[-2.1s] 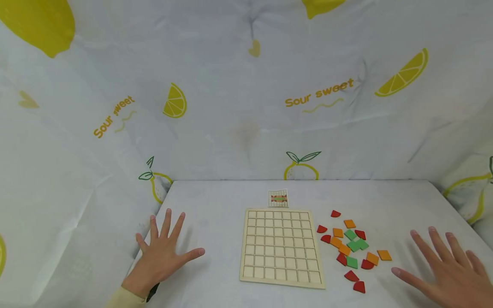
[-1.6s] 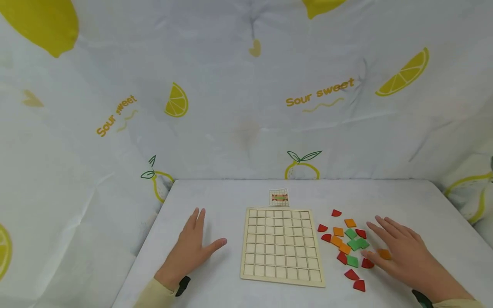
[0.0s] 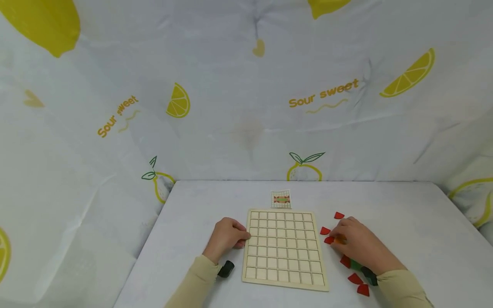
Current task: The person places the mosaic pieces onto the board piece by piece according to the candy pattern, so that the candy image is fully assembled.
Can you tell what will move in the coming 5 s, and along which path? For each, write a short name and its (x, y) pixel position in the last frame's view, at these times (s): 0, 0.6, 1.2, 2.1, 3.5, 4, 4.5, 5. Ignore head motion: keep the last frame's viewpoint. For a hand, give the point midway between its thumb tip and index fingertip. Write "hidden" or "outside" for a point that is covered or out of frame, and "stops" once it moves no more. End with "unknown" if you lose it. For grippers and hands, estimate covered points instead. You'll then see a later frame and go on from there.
red quarter-circle tile: (329, 240) (318, 234) (312, 233) stops
orange square tile: (389, 257) (389, 257) (389, 257) (389, 257) (389, 257) (389, 256) (375, 248) (333, 236)
right hand: (337, 245) (325, 238) (319, 237) (318, 237) (395, 258) (397, 262) (383, 252) (340, 241)

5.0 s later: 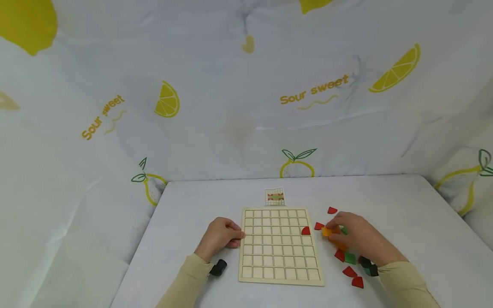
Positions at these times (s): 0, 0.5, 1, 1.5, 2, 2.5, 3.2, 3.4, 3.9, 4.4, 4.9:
orange square tile: (327, 232) (309, 237) stops
red quarter-circle tile: hidden hidden hidden hidden hidden hidden (364, 259) (364, 260) (351, 251) (315, 243) (310, 248)
right hand: (334, 236) (317, 241) (316, 243) (315, 243) (315, 243) (346, 252) (369, 264) (369, 265) (357, 258) (322, 251) (317, 256)

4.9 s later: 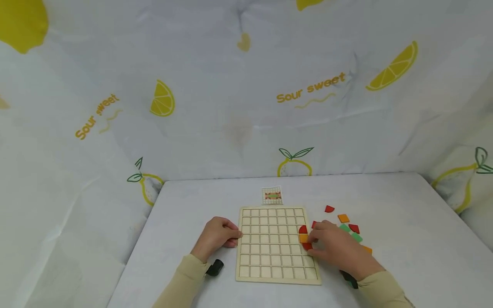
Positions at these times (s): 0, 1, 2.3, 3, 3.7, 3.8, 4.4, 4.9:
right hand: (314, 254) (315, 255) (342, 233) (356, 235) (363, 227) (360, 223) (345, 217) (336, 212)

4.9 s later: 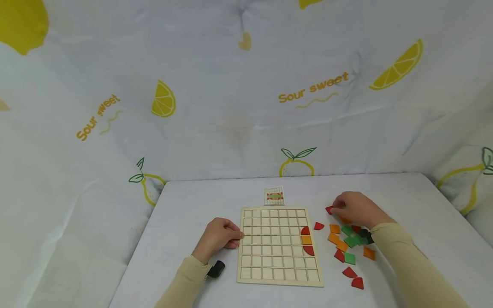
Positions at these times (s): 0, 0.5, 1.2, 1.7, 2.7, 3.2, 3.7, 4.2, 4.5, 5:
red quarter-circle tile: (330, 210) (327, 207) (302, 225) (294, 227) stops
green square tile: (358, 240) (358, 240) (358, 240) (358, 240) (358, 240) (358, 239) (358, 238) (360, 237) (340, 232) (301, 236)
right hand: (338, 213) (332, 213) (306, 230) (299, 233) (301, 234) (356, 239) (370, 245) (370, 242) (346, 239) (308, 241)

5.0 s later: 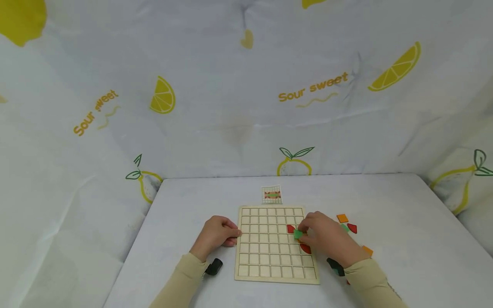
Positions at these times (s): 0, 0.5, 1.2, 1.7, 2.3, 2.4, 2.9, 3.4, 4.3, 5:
red quarter-circle tile: (336, 253) (336, 253) (336, 253) (336, 253) (336, 253) (336, 253) (334, 253) (329, 252) (296, 248) (295, 249)
right hand: (306, 240) (302, 243) (304, 241) (348, 255) (361, 263) (356, 262) (340, 260) (332, 257) (302, 253) (308, 249)

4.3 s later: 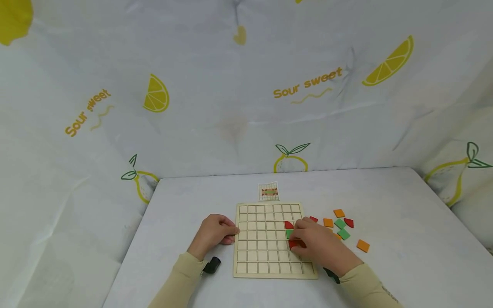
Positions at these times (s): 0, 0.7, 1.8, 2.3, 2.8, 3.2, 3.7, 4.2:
green square tile: (344, 234) (344, 234) (346, 234) (312, 223) (285, 231) (282, 233) stops
right hand: (299, 248) (305, 245) (354, 240) (321, 230) (292, 235) (290, 238) stops

